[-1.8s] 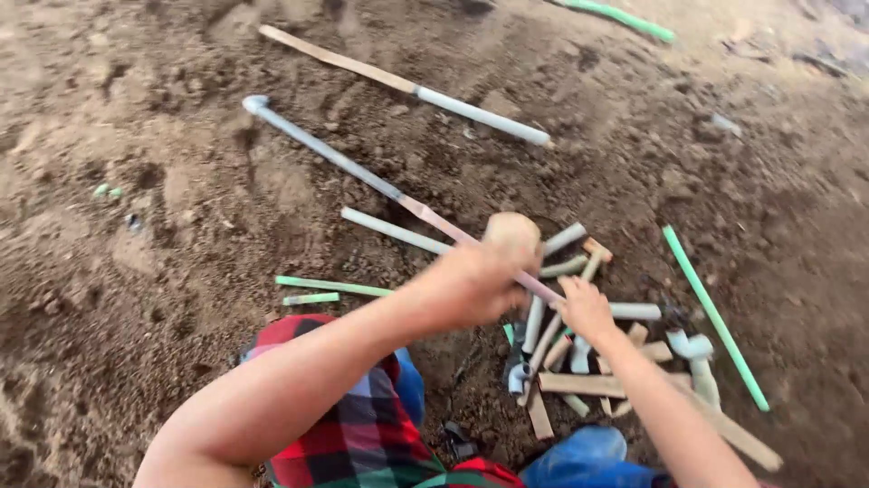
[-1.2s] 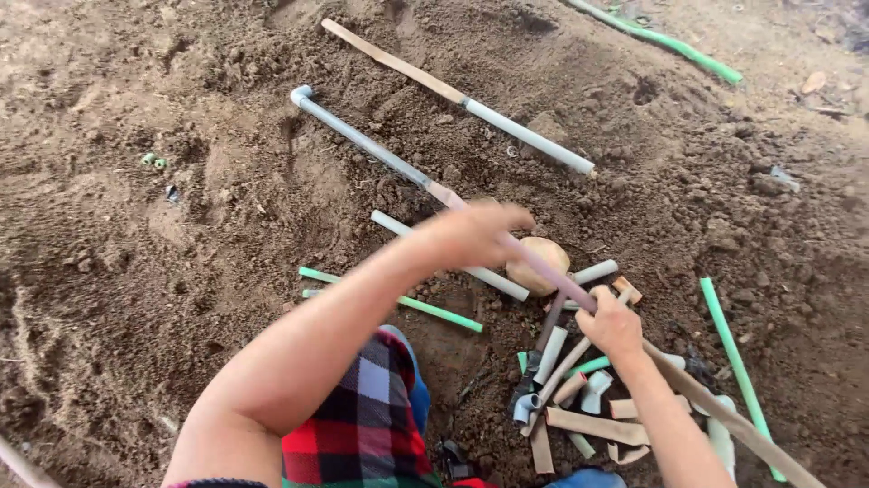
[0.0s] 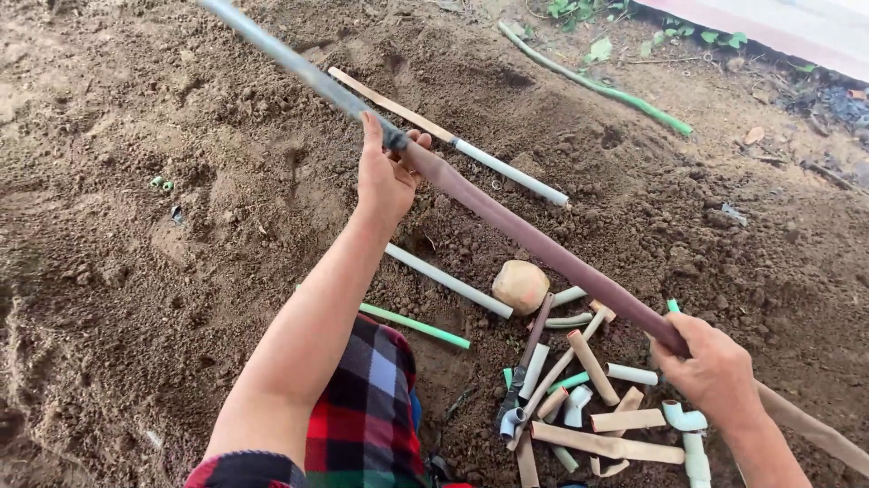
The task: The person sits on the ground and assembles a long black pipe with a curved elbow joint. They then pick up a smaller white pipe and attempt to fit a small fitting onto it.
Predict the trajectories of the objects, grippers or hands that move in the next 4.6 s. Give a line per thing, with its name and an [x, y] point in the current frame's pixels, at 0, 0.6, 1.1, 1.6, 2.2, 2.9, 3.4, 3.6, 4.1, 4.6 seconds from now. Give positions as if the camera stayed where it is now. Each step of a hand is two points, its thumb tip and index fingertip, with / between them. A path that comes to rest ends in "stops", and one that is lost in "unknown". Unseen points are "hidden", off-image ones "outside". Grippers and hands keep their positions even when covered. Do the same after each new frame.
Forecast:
long black pipe with elbow and attached pinkish hose: [402, 144] [514, 193] [553, 207] [569, 223] [580, 232] [585, 242] [586, 242] [589, 240] [596, 236] [597, 236]
left hand: [359, 119]/[392, 122] [484, 149]/[486, 156] [525, 173]/[520, 184] [554, 193]/[531, 207] [566, 205]/[540, 218] [569, 217]/[550, 209] [572, 224]/[556, 214] [570, 223]/[551, 220] [575, 220]/[556, 224] [579, 220]/[561, 225]
right hand: [658, 349]/[661, 339] [726, 331]/[740, 321] [813, 350]/[826, 348] [625, 275]/[641, 243] [596, 241]/[595, 231] [606, 264]/[610, 245] [588, 266]/[601, 240] [594, 258]/[610, 239] [602, 246]/[608, 243] [603, 248]/[611, 250]

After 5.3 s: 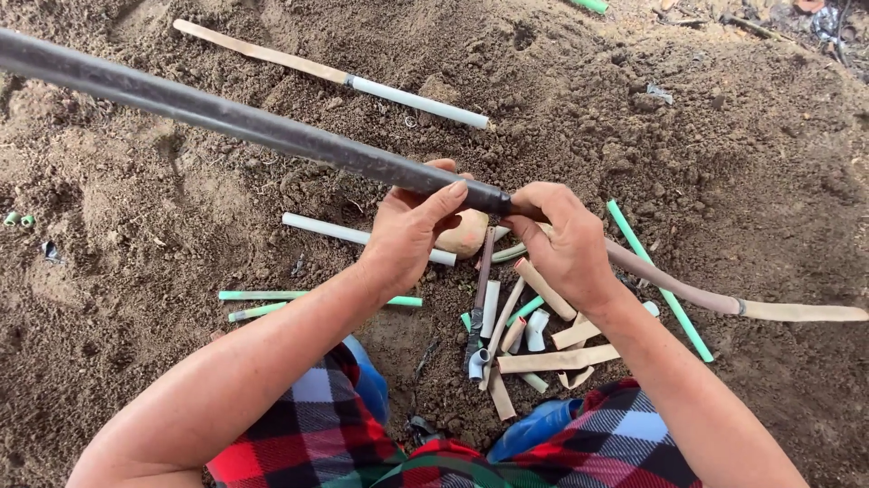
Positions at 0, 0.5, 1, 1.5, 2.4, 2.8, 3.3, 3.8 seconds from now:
left hand: [466, 189]/[453, 166] [467, 193]/[451, 190] [461, 186]/[453, 167] [461, 182]/[452, 183] [478, 202]/[460, 173] [493, 214]/[473, 189] [484, 204]/[464, 177] [489, 210]/[468, 182]
right hand: [507, 216]/[513, 197] [501, 218]/[508, 205] [514, 208]/[513, 193] [506, 218]/[508, 197] [509, 203]/[505, 197] [507, 206]/[503, 201] [528, 202]/[522, 196] [505, 199]/[502, 194]

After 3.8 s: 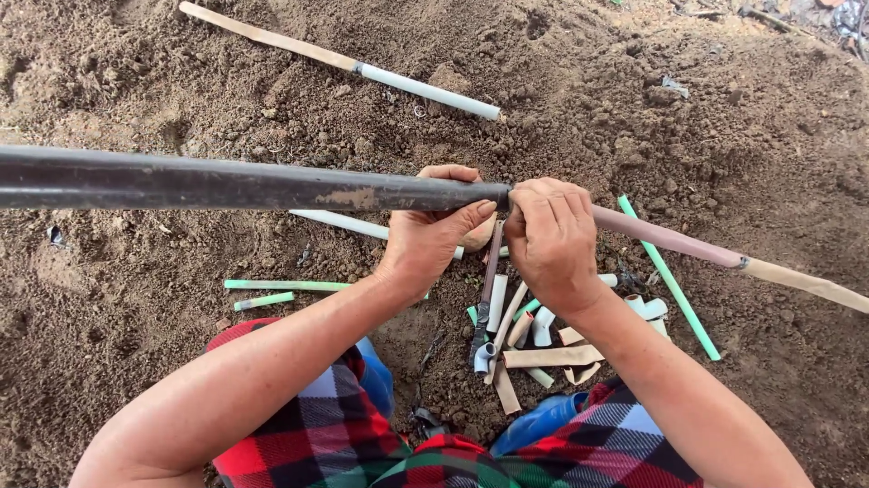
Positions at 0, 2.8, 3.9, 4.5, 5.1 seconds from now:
long black pipe with elbow and attached pinkish hose: [494, 197] [419, 145] [511, 210] [510, 206] [497, 205]
left hand: [495, 205]/[473, 177] [374, 162]/[386, 147] [480, 211]/[459, 175] [483, 208]/[463, 172] [488, 212]/[468, 178]
right hand: [512, 195]/[508, 190] outside [559, 230]/[543, 206] [526, 225]/[528, 202] [519, 209]/[513, 195]

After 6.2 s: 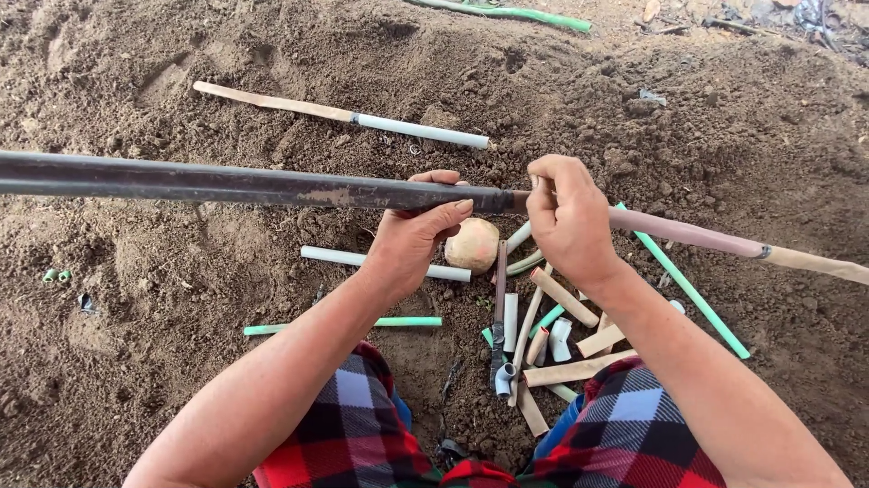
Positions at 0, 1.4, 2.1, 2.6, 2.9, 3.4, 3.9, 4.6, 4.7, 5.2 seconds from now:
right hand: [539, 187]/[524, 178] [514, 207]/[502, 192] [484, 217]/[501, 209] [498, 211]/[503, 197] [500, 205]/[497, 192] [511, 200]/[501, 196] [515, 209]/[509, 180] [515, 216]/[516, 189] stops

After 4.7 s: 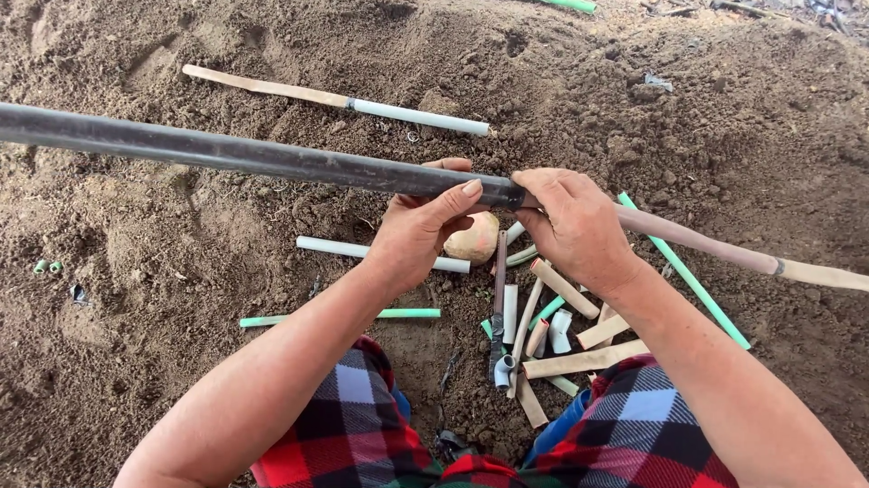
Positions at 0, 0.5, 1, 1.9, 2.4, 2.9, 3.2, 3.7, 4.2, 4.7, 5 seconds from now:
left hand: [479, 185]/[469, 166] [474, 181]/[465, 169] [473, 185]/[464, 158] [468, 180]/[456, 164] [467, 180]/[456, 162] [467, 179]/[456, 163] [468, 181]/[457, 173] [468, 181]/[459, 172] [470, 179]/[456, 153] [468, 180]/[459, 172] [469, 169]/[458, 163]

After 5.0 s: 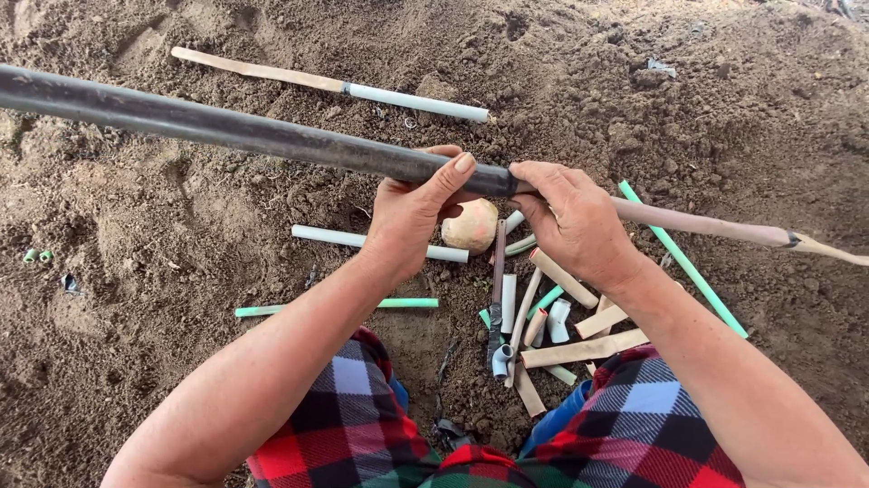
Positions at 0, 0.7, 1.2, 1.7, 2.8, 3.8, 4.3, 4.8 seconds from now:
long black pipe with elbow and attached pinkish hose: [496, 180] [501, 175] [508, 177] [508, 178] [509, 173] [506, 164] [508, 174] [519, 252]
left hand: [471, 160]/[459, 154] [459, 156]/[457, 149] [459, 155]/[457, 151] [462, 158]/[460, 152] [465, 156]/[460, 156] [460, 142]/[444, 161] [459, 155]/[457, 162] [479, 244]/[484, 207]
right hand: [514, 194]/[511, 172] [513, 194]/[520, 173] [509, 193]/[529, 187] [507, 195]/[524, 190] [513, 182]/[518, 185] [487, 219]/[482, 220] [570, 175]/[564, 167] [520, 205]/[496, 227]

